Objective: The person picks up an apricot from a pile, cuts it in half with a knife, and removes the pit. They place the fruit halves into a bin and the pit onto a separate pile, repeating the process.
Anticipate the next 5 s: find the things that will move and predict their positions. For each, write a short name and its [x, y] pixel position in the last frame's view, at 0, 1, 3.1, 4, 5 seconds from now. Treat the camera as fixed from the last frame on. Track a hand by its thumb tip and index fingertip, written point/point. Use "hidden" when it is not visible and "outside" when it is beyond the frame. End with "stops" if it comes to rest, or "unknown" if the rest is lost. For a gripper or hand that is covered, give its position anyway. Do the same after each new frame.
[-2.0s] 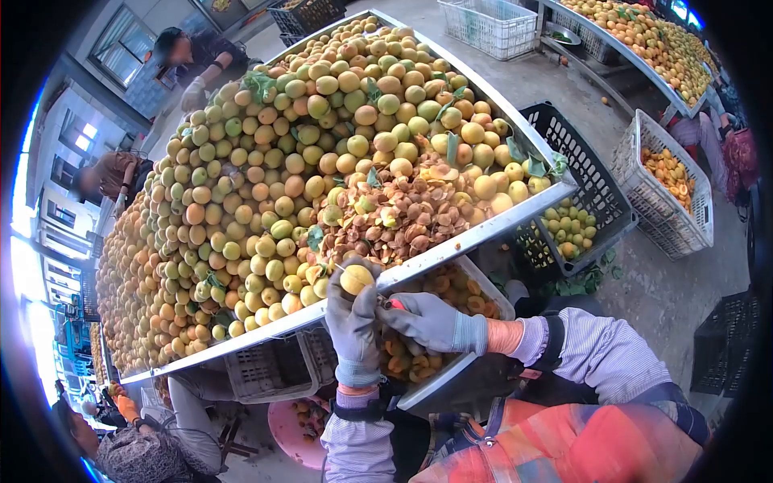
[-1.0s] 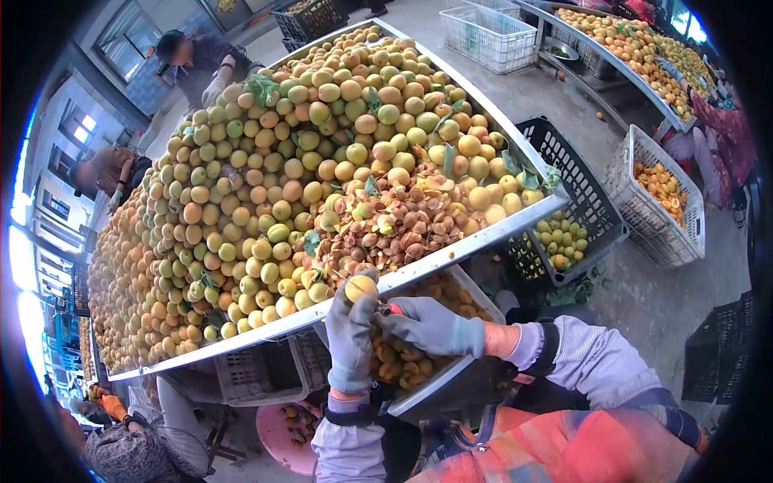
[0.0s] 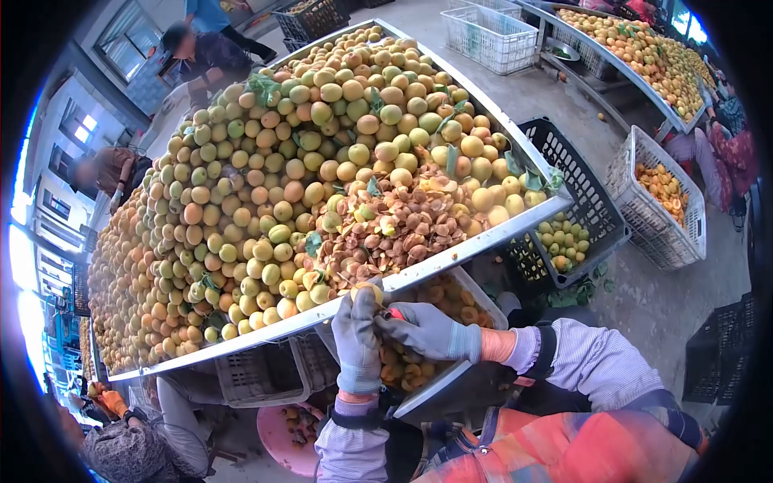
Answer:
red-handled knife: [389, 313] [406, 278] [424, 273] [408, 268] [454, 218]
yellow-orange apricot: [366, 296] [395, 305] [370, 316] [391, 297] [432, 313]
left hand: [356, 293]/[378, 286] [415, 312]/[386, 286] [342, 301]/[376, 302] [403, 309]/[381, 273] [437, 327]/[436, 291]
right hand: [380, 324]/[389, 332] [392, 283]/[393, 303] [401, 276]/[407, 306] [401, 281]/[405, 296] [440, 224]/[410, 251]

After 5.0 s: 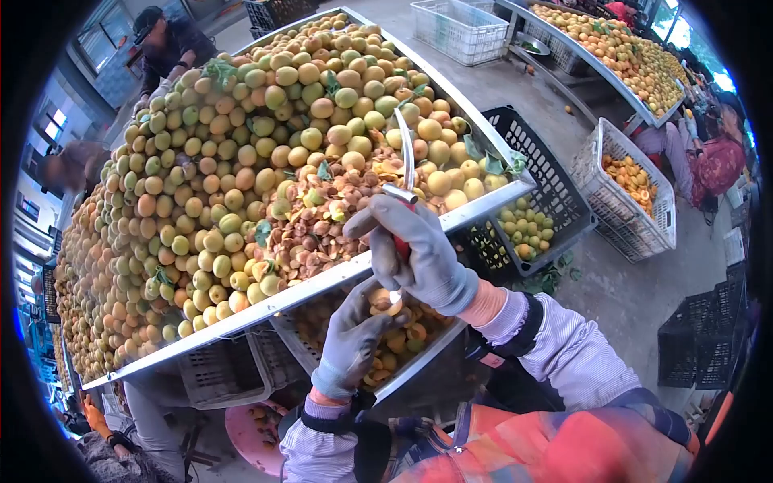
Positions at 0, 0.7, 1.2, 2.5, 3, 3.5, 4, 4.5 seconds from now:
red-handled knife: [402, 196] [385, 230] [367, 264] [394, 203] [358, 212] [353, 217] [377, 215] [350, 198]
yellow-orange apricot: [385, 302] [396, 314] hidden [396, 308] [353, 311] [352, 312] [351, 313] [312, 308]
left hand: [391, 317]/[389, 279] [402, 324]/[407, 301] [395, 316]/[403, 305] [393, 305]/[398, 292] [320, 294]/[346, 295] [336, 300]/[343, 293] [315, 290]/[349, 300] [305, 296]/[315, 277]
right hand: [386, 202]/[355, 233] [350, 246]/[357, 279] [340, 279]/[348, 297] [371, 210]/[369, 249] [334, 214]/[325, 249] [325, 222]/[320, 260] [349, 210]/[340, 238] [314, 214]/[308, 245]

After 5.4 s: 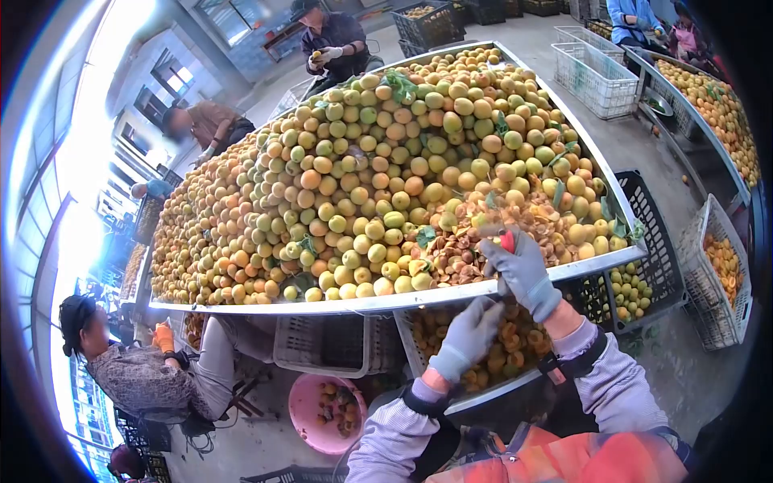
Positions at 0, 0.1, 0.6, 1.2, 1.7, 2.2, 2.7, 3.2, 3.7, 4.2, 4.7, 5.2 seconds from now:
red-handled knife: [504, 238] [512, 226] [512, 248] [490, 274] [479, 285] [490, 281] [474, 264] [473, 248] [486, 250] [479, 284] stops
yellow-green apricot: hidden hidden hidden hidden [324, 243] [398, 259] [409, 261] [444, 267] [425, 262] [437, 263] [444, 267] [448, 268]
left hand: [492, 323]/[493, 300] [502, 327]/[497, 308] [314, 238]/[301, 230] [323, 241]/[308, 221] [323, 249]/[312, 235] [385, 254]/[392, 242] [398, 260]/[407, 243] [428, 266]/[445, 246] [397, 266]/[418, 244] [412, 265]/[430, 243] [417, 266]/[441, 247] [428, 269]/[447, 248]
right hand: [488, 241]/[485, 236] [493, 230]/[491, 221] [495, 252]/[490, 261] [472, 281]/[469, 290] [464, 294]/[466, 307] [475, 285]/[469, 295] [460, 265]/[451, 280] [457, 253]/[452, 250] [482, 257]/[472, 255] [475, 288]/[473, 309] [473, 296]/[469, 313] [475, 296]/[475, 317]

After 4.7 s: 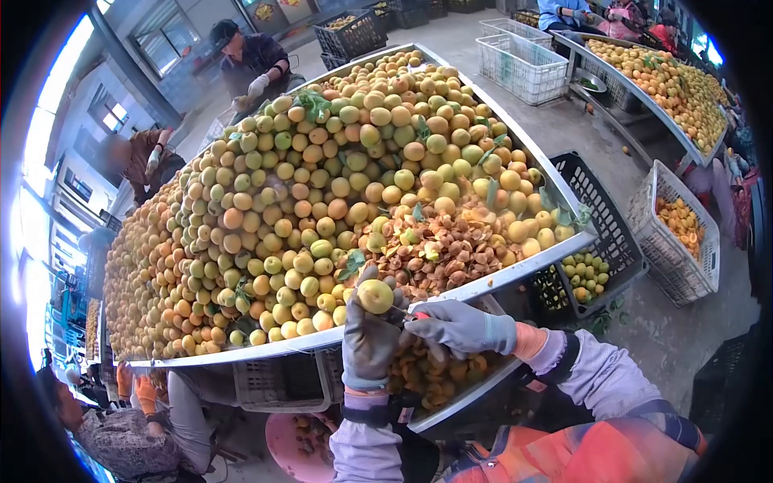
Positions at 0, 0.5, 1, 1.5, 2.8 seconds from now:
yellow-green apricot: [376, 296] [380, 298] [393, 297] [390, 299] [401, 300]
left hand: [346, 301]/[370, 275] [356, 304]/[375, 275] [388, 306]/[406, 289] [379, 302]/[393, 286] [387, 301]/[404, 285]

